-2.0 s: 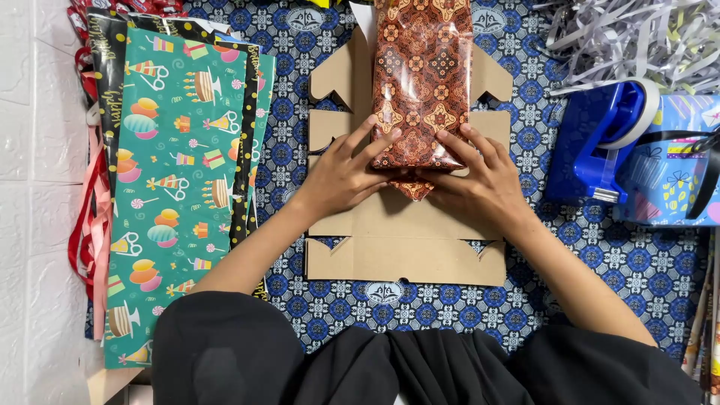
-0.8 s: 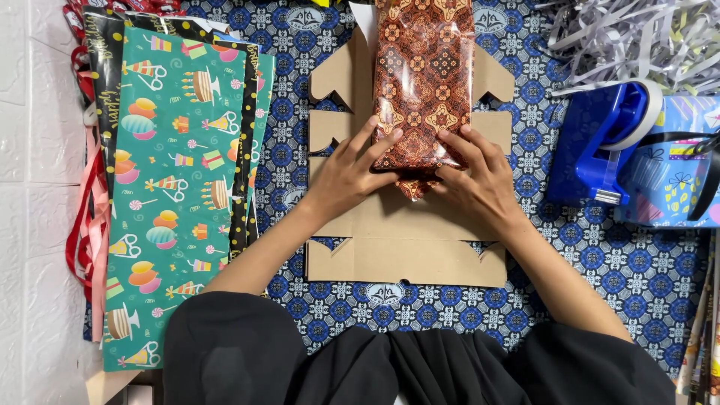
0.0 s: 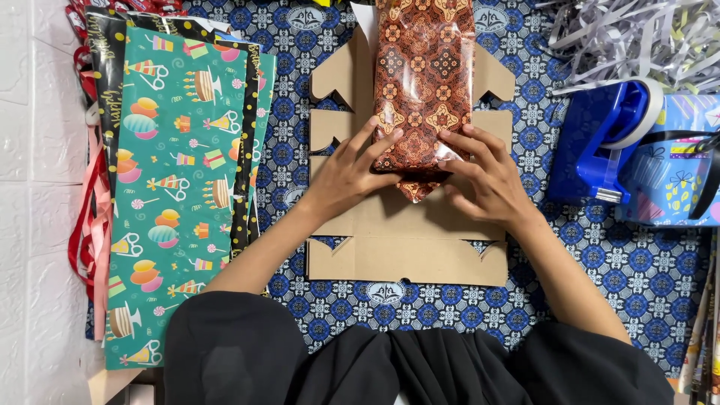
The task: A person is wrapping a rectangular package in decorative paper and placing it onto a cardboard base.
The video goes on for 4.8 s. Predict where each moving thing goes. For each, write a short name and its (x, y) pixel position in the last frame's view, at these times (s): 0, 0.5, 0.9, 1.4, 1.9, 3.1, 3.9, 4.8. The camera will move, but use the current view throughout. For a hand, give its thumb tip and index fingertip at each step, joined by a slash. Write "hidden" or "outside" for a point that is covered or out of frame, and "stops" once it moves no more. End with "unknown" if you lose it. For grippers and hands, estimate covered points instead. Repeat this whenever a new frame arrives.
left hand: (400, 182)/(404, 161) (384, 170)/(402, 166) (379, 159)/(413, 172) (396, 177)/(393, 160) (399, 180)/(390, 172) (391, 163)/(396, 163) (390, 162)/(399, 167) (393, 166)/(414, 165)
right hand: (442, 185)/(438, 162) (460, 169)/(437, 157) (446, 172)/(424, 169) (447, 167)/(426, 170) (425, 186)/(426, 171) (434, 164)/(435, 172) (437, 159)/(445, 165) (439, 165)/(422, 170)

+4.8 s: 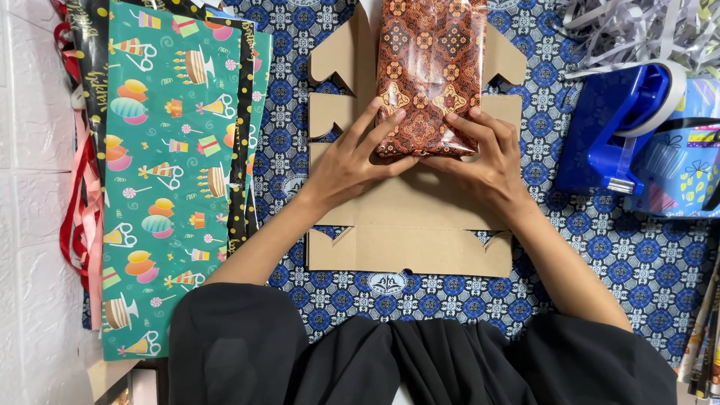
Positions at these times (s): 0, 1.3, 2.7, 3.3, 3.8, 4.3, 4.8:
package wrapped in brown batik paper: (430, 75) (430, 76) (429, 75) (433, 71) (432, 68) (433, 59) (433, 53)
left hand: (395, 155)/(417, 155) (390, 152)/(419, 142) (384, 153)/(407, 134) (400, 166)/(421, 150) (394, 162)/(423, 148) (400, 169)/(422, 138) (398, 170)/(421, 138)
right hand: (444, 155)/(425, 160) (449, 157)/(422, 159) (443, 153)/(428, 147) (439, 157)/(428, 147) (442, 158)/(430, 143) (632, 149)/(634, 126) (632, 155)/(636, 167)

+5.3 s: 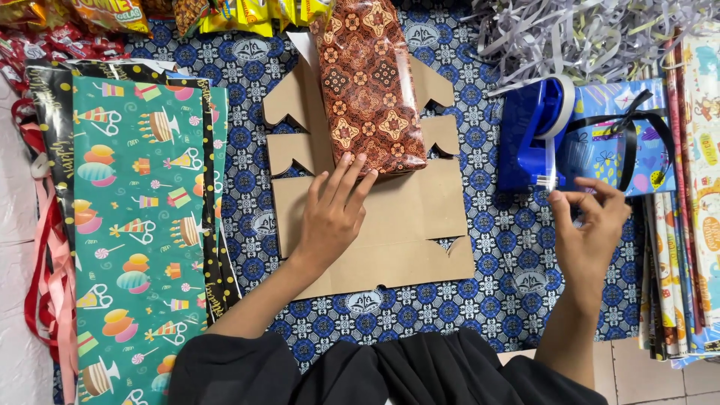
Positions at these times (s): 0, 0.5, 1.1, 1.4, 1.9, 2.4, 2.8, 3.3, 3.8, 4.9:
package wrapped in brown batik paper: (371, 99) (372, 98) (370, 97) (370, 102) (371, 108) (371, 107) (372, 106) (372, 106) (373, 105) (366, 114)
piece of clear tape: (551, 187) (549, 192) (537, 199) (453, 218) (387, 181) (387, 178) (385, 177) hidden hidden hidden
left hand: (359, 200)/(372, 169) (358, 201)/(373, 170) (357, 199)/(372, 167) (352, 193)/(376, 172) (349, 191)/(374, 176) (347, 191)/(374, 174) (347, 190)/(375, 174) (348, 193)/(374, 175) (348, 191)/(374, 175) (348, 182)/(322, 137)
right hand: (552, 193)/(554, 201) (546, 193)/(546, 196) (533, 204)/(529, 205) (454, 219)/(450, 212) (389, 182)/(386, 175) (386, 180)/(385, 174) (385, 178)/(383, 170) (384, 173)/(384, 161) (383, 175)/(390, 167) (412, 176)/(412, 131)

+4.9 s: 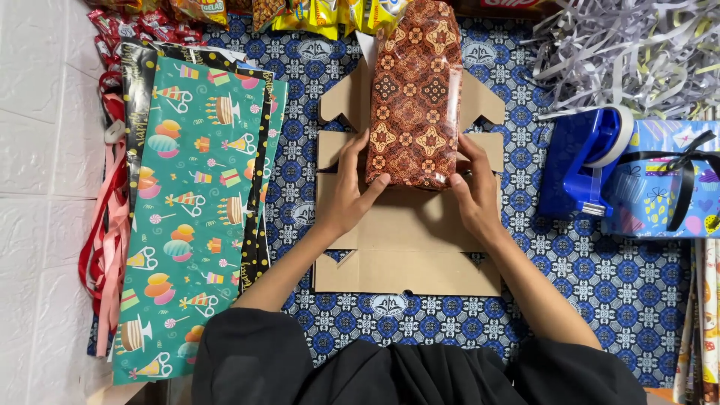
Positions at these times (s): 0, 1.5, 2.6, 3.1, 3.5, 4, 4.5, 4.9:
package wrapped in brown batik paper: (415, 113) (421, 123) (424, 124) (424, 122) (425, 123) (424, 115) (423, 109) (422, 108)
left hand: (389, 174)/(370, 130) (325, 142)/(332, 114) (380, 193)/(412, 157) (378, 203)/(410, 161) (359, 186)/(347, 141) (372, 148)/(377, 150) (363, 147)/(367, 174) (371, 145)/(359, 182)
right hand: (452, 176)/(457, 134) (488, 147)/(478, 118) (466, 211)/(447, 158) (457, 214)/(446, 163) (519, 187)/(512, 161) (470, 158)/(463, 145) (467, 160)/(466, 149) (460, 166)/(468, 156)

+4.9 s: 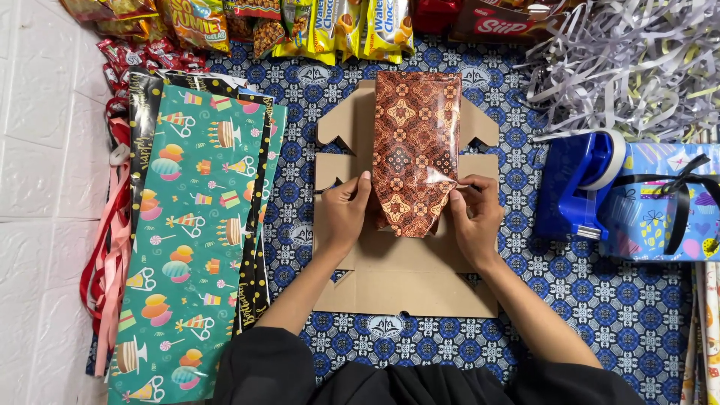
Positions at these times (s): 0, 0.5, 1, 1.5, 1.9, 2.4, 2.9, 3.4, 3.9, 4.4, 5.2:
left hand: (367, 174)/(356, 210) (382, 182)/(365, 217) (392, 196)/(370, 224) (379, 193)/(391, 181) (383, 195)/(403, 179) (388, 196)/(406, 180) (386, 197)/(407, 181) (388, 198)/(408, 183) (388, 197)/(407, 182) (365, 184)/(371, 163) (363, 185)/(369, 194)
right hand: (456, 193)/(464, 184) (454, 196)/(460, 186) (456, 201)/(449, 187) (412, 267)/(412, 266) (386, 265)/(380, 243) (390, 258)/(386, 237) (433, 265)/(429, 261) (438, 235)/(454, 189) (468, 237)/(461, 191) (487, 205)/(487, 168) (455, 196)/(461, 180)

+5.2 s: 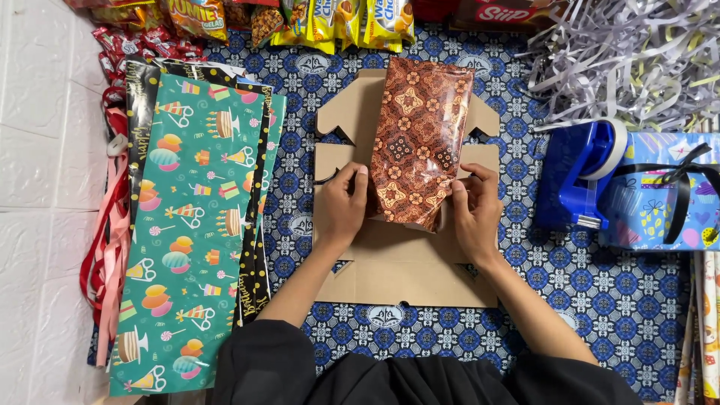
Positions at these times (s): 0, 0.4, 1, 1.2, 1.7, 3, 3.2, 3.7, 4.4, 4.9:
package wrapped in brown batik paper: (422, 130) (423, 128) (425, 128) (426, 127) (424, 127) (426, 118) stops
left hand: (364, 170)/(370, 180) (381, 171)/(369, 202) (397, 180)/(368, 204) (397, 186)/(367, 210) (398, 189)/(366, 208) (414, 176)/(418, 145) (413, 177)/(418, 145) (405, 175)/(416, 144) (375, 170)/(413, 144) (390, 161)/(419, 155)
right hand: (457, 182)/(463, 165) (456, 183)/(464, 167) (432, 200)/(463, 166) (434, 197)/(465, 164) (422, 197)/(462, 159) (420, 172)/(432, 139) (418, 172)/(432, 139) (433, 173)/(431, 148) (452, 179)/(429, 147) (457, 166)/(425, 160)

